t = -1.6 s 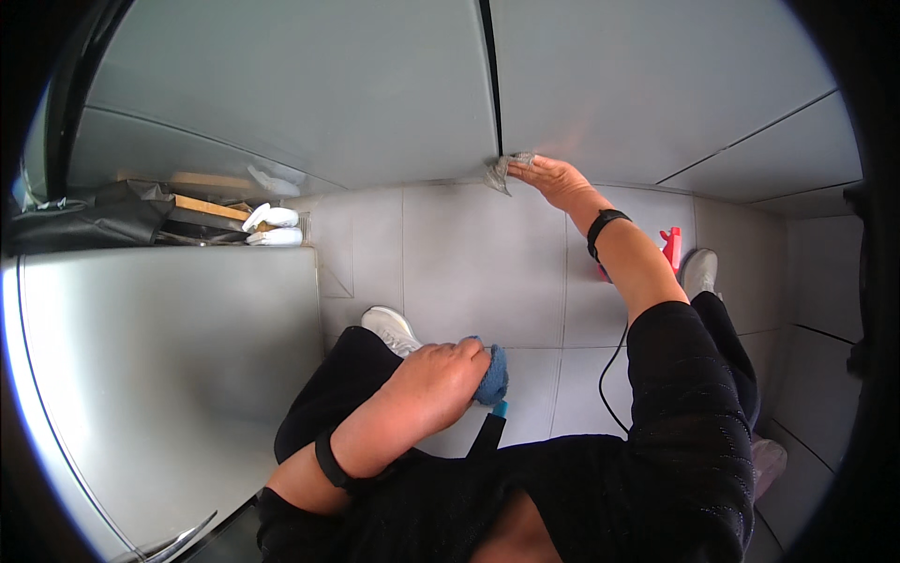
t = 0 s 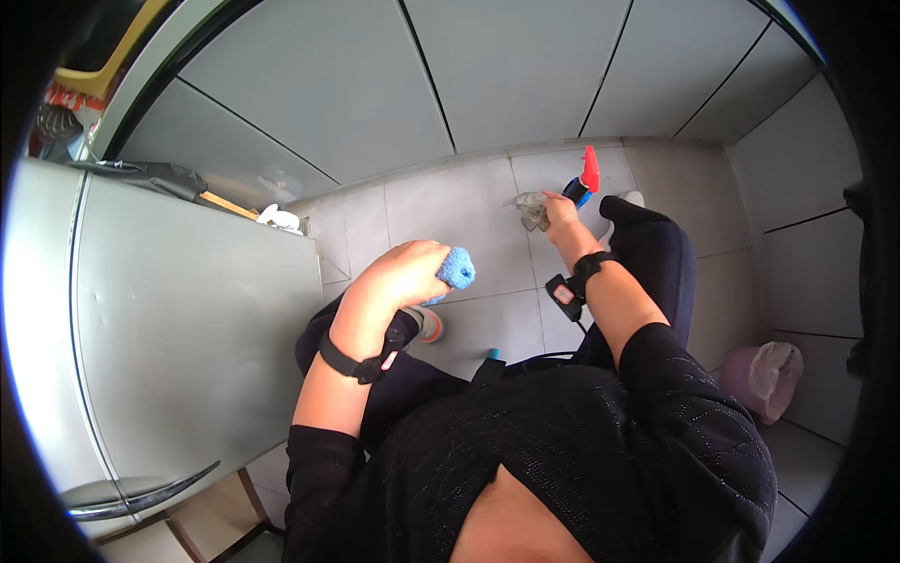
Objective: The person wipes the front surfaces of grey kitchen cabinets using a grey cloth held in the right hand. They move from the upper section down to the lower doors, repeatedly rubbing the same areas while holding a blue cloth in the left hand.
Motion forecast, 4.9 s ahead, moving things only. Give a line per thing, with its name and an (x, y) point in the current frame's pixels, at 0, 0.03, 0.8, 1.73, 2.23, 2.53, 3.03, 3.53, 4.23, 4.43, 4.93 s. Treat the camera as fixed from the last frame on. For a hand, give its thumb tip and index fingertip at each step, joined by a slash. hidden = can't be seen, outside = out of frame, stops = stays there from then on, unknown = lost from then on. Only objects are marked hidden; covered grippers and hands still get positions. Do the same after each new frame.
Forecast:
grey cleaning cloth: (532, 210) (527, 212) (475, 159) (537, 148) (533, 148) (575, 139) (558, 145) (571, 140) (584, 129) (565, 147) (515, 108)
blue cloth: (454, 269) (456, 271) (441, 257) (451, 251) (456, 246) (457, 249) (460, 253) (462, 253) (465, 252) (464, 253) (468, 262)
left hand: (443, 289)/(439, 277) (444, 287)/(440, 274) (425, 268)/(426, 253) (443, 261)/(446, 247) (449, 256)/(453, 241) (451, 259)/(454, 244) (453, 261)/(456, 246) (455, 262)/(459, 248) (455, 260)/(462, 248) (455, 261)/(463, 249) (457, 275)/(459, 256)
right hand: (541, 201)/(538, 189) (535, 200)/(533, 188) (473, 143)/(491, 155) (532, 133)/(535, 142) (528, 133)/(536, 141) (565, 126)/(567, 136) (555, 134)/(555, 142) (563, 122)/(566, 131) (556, 109)/(576, 117) (569, 131)/(570, 139) (514, 112)/(529, 99)

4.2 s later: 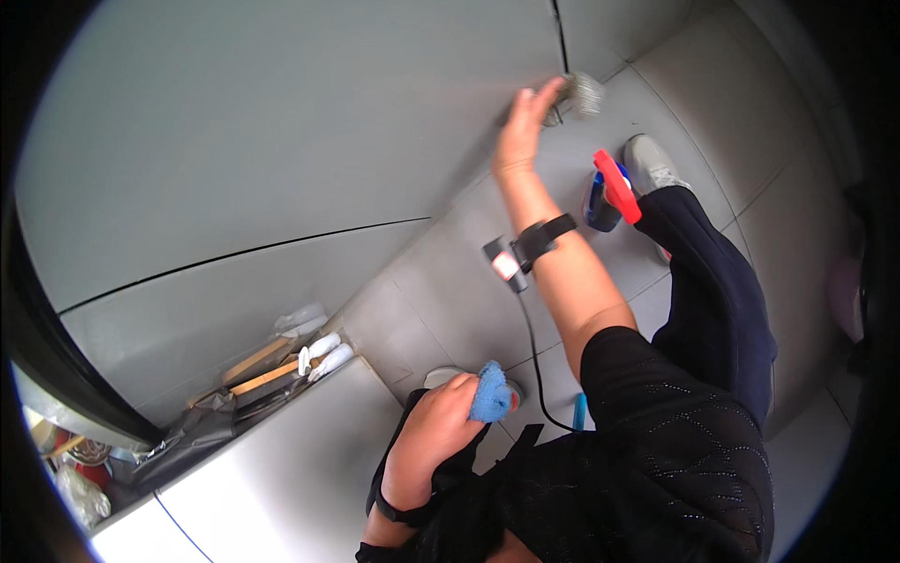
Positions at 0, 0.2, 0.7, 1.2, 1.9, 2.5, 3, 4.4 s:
grey cleaning cloth: (571, 94) (560, 119) (455, 144) (428, 157) (410, 150) (418, 144) (444, 137) (469, 109)
blue cloth: (491, 394) (491, 396) (498, 407) (501, 411) (504, 402) (502, 399) stops
left hand: (483, 411)/(485, 392) (483, 413)/(487, 393) (491, 426)/(485, 407) (489, 429)/(488, 412) (489, 421)/(492, 404) (489, 418)/(492, 397) stops
right hand: (515, 93)/(550, 77) (552, 98)/(559, 98) (456, 152)/(465, 113) (419, 143)/(427, 135) (417, 138)/(423, 133) (415, 145)/(424, 135) (441, 126)/(447, 121) (461, 119)/(466, 103)

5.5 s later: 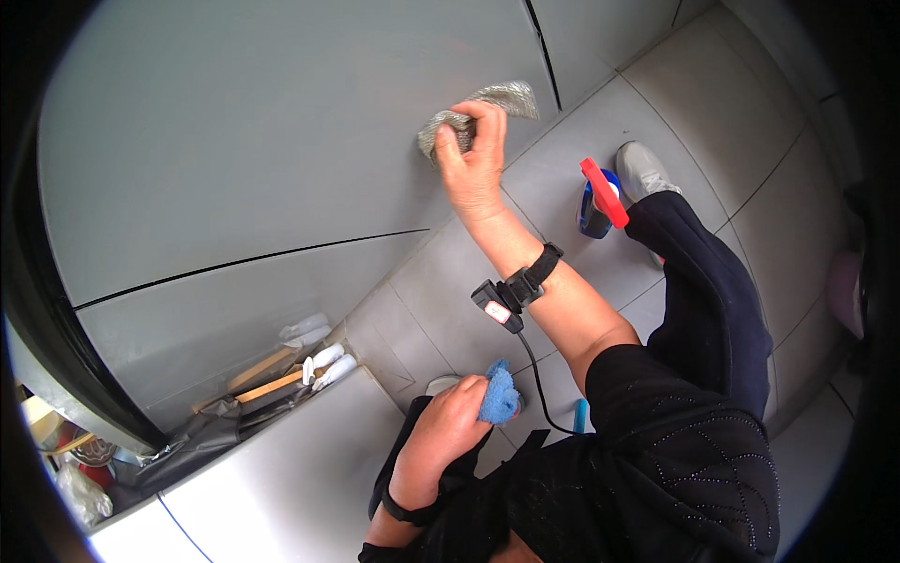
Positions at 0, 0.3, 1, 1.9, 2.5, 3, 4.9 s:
grey cleaning cloth: (471, 115) (513, 153) (461, 194) (288, 133) (162, 185) hidden (315, 211)
blue cloth: (498, 396) (495, 396) (489, 409) (490, 418) (509, 414) (516, 420) (524, 442)
left hand: (491, 413)/(494, 388) (489, 414)/(493, 389) (478, 426)/(479, 408) (474, 431)/(480, 419) (486, 424)/(490, 415) (490, 428)/(498, 425) (501, 445)/(505, 439)
right hand: (452, 131)/(464, 114) (524, 132)/(531, 132) (471, 181)/(463, 183) (281, 122)/(271, 98) (201, 200)/(163, 191) (174, 18)/outside (343, 203)/(317, 207)

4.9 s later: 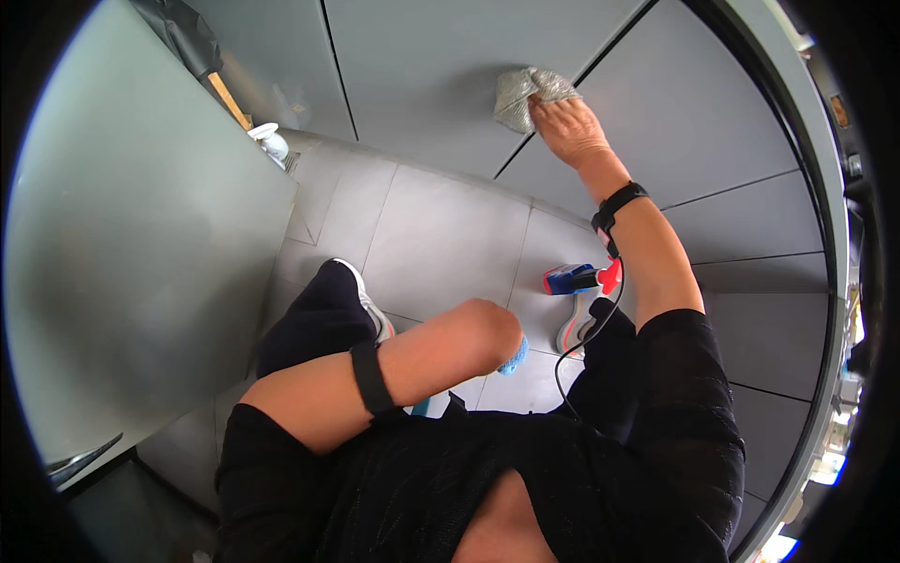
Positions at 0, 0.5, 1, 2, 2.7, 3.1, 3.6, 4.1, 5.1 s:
grey cleaning cloth: (527, 94) (471, 173) (524, 87) (503, 35) outside (362, 54) (471, 77) (423, 19) outside
blue cloth: (515, 355) (487, 333) (504, 339) (514, 345) (508, 352) (490, 350) (507, 343) (452, 337) (505, 356)
left hand: (485, 347)/(490, 345) (461, 343)/(462, 335) (474, 337)/(475, 336) (501, 340)/(492, 341) (489, 350)/(489, 348) (464, 352)/(461, 353) (483, 346)/(479, 345) (487, 371)/(490, 364) (492, 350)/(491, 350)
right hand: (545, 118)/(532, 96) (494, 186)/(470, 170) (554, 103)/(525, 83) (534, 57)/(515, 42) (463, 4)/outside (397, 68)/(368, 58) (505, 93)/(483, 81) (452, 47)/(430, 24) (596, 23)/outside

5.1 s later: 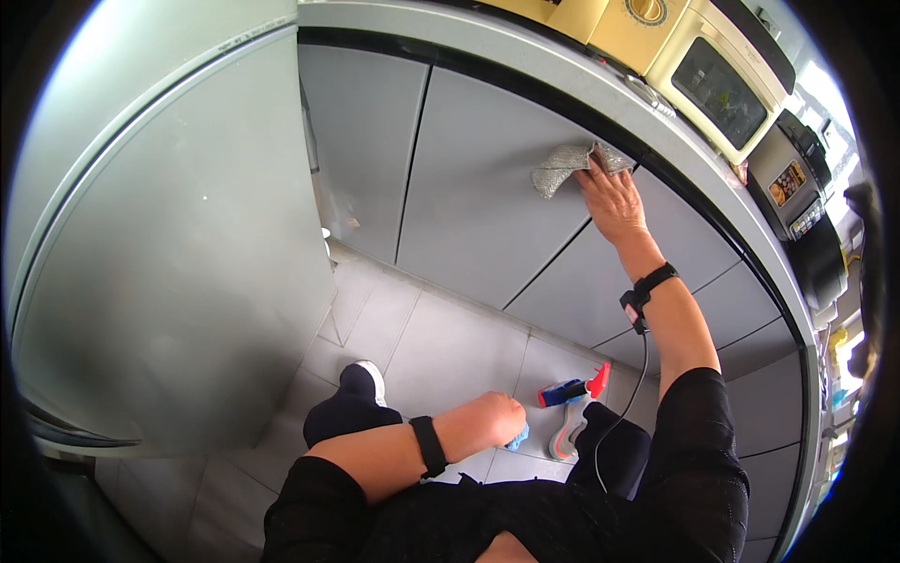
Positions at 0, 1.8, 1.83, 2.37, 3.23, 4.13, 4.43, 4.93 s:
grey cleaning cloth: (574, 163) (643, 153) (641, 151) (526, 81) (559, 84) (455, 42) (592, 109) (678, 172)
blue cloth: (517, 436) (507, 427) (508, 427) (507, 420) (507, 422) (506, 422) (507, 422) (508, 431)
left hand: (507, 431)/(506, 433) (489, 426)/(496, 429) (489, 427)/(496, 430) (490, 417)/(497, 421) (487, 419)/(494, 422) (489, 419)/(495, 422) (487, 416)/(493, 418) (491, 427)/(497, 430)
right hand: (589, 188)/(578, 168) (643, 174)/(640, 150) (641, 175)/(640, 152) (556, 121)/(548, 93) (585, 122)/(577, 93) (483, 75)/(464, 46) (613, 144)/(605, 115) (676, 199)/(679, 185)

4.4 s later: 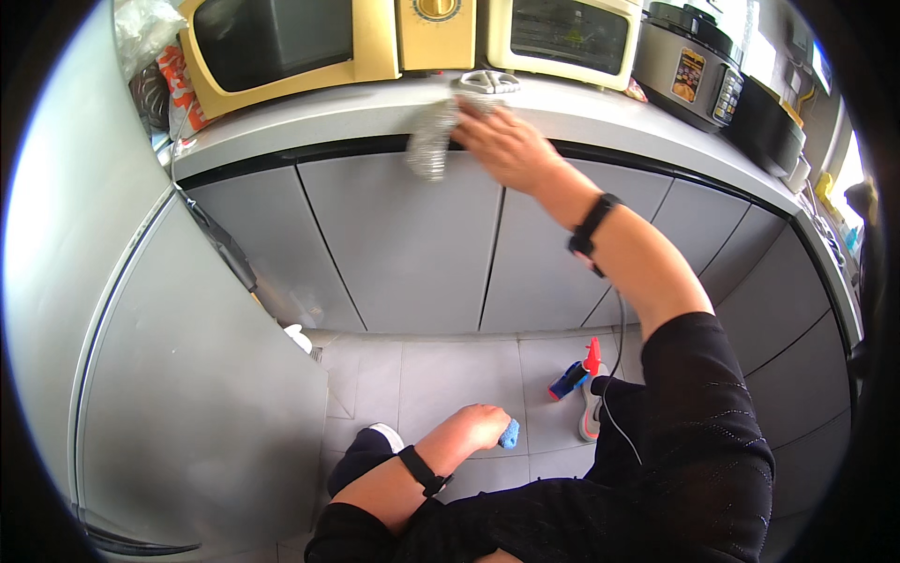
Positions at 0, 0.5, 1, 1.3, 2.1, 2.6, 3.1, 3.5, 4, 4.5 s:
grey cleaning cloth: (443, 127) (560, 134) (356, 137) (529, 145) (284, 148) (215, 158) (311, 137) (451, 144) (518, 114) (491, 138)
blue cloth: (509, 434) (511, 442) (506, 433) (511, 432) (504, 438) (491, 430) (506, 431) (493, 431) (507, 436) (516, 427)
left hand: (487, 435)/(495, 435) (494, 444)/(501, 445) (487, 437)/(495, 436) (488, 436)/(496, 435) (495, 436)/(488, 443) (482, 428)/(475, 430) (487, 434)/(485, 433) (471, 435)/(477, 434) (489, 438)/(494, 438) (495, 428)/(503, 428)
right hand: (478, 147)/(457, 125) (570, 161)/(566, 146) (398, 150)/(369, 134) (552, 166)/(537, 144) (311, 166)/(290, 148) (242, 165)/(221, 150) (350, 142)/(319, 132) (484, 160)/(469, 141) (530, 128)/(532, 122) (509, 125)/(504, 119)

